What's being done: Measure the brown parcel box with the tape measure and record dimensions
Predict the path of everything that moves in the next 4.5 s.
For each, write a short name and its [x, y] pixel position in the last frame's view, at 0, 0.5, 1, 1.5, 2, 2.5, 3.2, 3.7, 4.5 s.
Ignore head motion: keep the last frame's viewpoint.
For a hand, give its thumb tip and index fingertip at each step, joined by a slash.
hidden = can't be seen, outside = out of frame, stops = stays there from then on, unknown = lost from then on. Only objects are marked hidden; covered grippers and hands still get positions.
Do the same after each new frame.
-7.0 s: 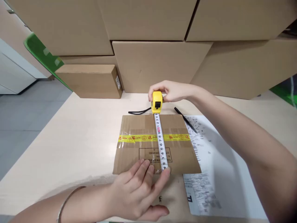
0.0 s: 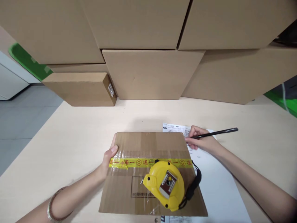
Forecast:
brown parcel box with yellow tape: [153, 172] [153, 172] [153, 172] [152, 174] [147, 175] [152, 176] [152, 172] [154, 173] [154, 174]
yellow tape measure: [166, 185] [166, 185] [166, 185] [166, 185] [142, 176] [123, 162] [214, 154] [108, 160] [175, 193]
black pen: [213, 133] [217, 137] [204, 126] [172, 131] stops
left hand: [121, 145]/[125, 142] [119, 144]/[123, 140] [119, 144]/[123, 135] [114, 148]/[122, 134] [101, 144]/[127, 144] [109, 150]/[125, 144] [116, 150]/[127, 143] [103, 139]/[124, 138] outside/[163, 200]
right hand: [183, 137]/[193, 139] [183, 142]/[195, 144] [184, 139]/[197, 143] [191, 147]/[186, 131] [143, 194]/[139, 158] [125, 170]/[109, 150] [206, 157]/[203, 141] [111, 165]/[95, 153] [183, 192]/[166, 201]

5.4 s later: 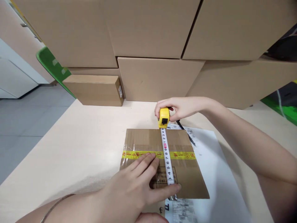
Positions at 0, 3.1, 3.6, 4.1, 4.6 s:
brown parcel box with yellow tape: [161, 162] [170, 157] [158, 162] [158, 157] [158, 153]
yellow tape measure: [164, 118] [184, 139] [165, 118] [161, 156] [162, 156]
left hand: outside/[180, 185] [131, 190]/[116, 138] [118, 158]/[119, 127] unknown
right hand: [172, 119]/[160, 119] [187, 150]/[170, 134] [155, 132]/[142, 105] [157, 155]/[157, 147] [186, 124]/[195, 130]

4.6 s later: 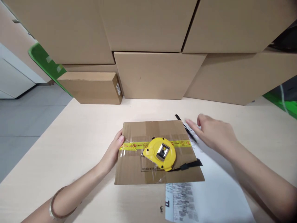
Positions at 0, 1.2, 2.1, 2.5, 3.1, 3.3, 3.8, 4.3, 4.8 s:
black pen: [186, 128] [214, 135] [215, 135] [216, 136] [215, 135] [215, 135] [215, 134] [172, 120] [171, 121]
right hand: [187, 121]/[196, 127] [183, 144]/[194, 142] [184, 142]/[194, 143] [184, 141]/[194, 142] [184, 142]/[193, 142] [184, 142]/[192, 143] [184, 142]/[193, 143] [186, 141]/[192, 147] [185, 123]/[174, 103]

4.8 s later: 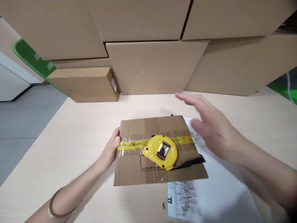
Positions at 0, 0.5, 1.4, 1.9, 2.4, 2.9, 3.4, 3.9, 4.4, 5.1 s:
yellow tape measure: [161, 151] [159, 149] [151, 135] [145, 126] [136, 137] [220, 132] [223, 129] [126, 140] [192, 183] [162, 129]
left hand: [119, 134]/[128, 127] [118, 134]/[128, 126] [119, 136]/[130, 126] [112, 134]/[129, 127] [117, 137]/[130, 129] [122, 137]/[130, 130] [122, 136]/[130, 129] [110, 130]/[128, 126] [161, 211]/[158, 152] [151, 178]/[184, 182]
right hand: [186, 118]/[174, 97] [144, 159]/[146, 130] unknown

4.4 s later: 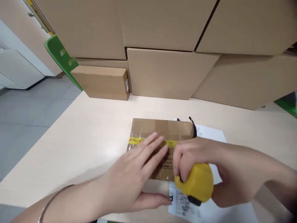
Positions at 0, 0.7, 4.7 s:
brown parcel box with yellow tape: [165, 149] [168, 151] [178, 142]
yellow tape measure: [195, 181] [172, 129] hidden
left hand: [167, 199]/[167, 147] [157, 172]/[189, 177] [137, 169]/[135, 134]
right hand: [204, 187]/[187, 184] [179, 132]/[167, 131] unknown

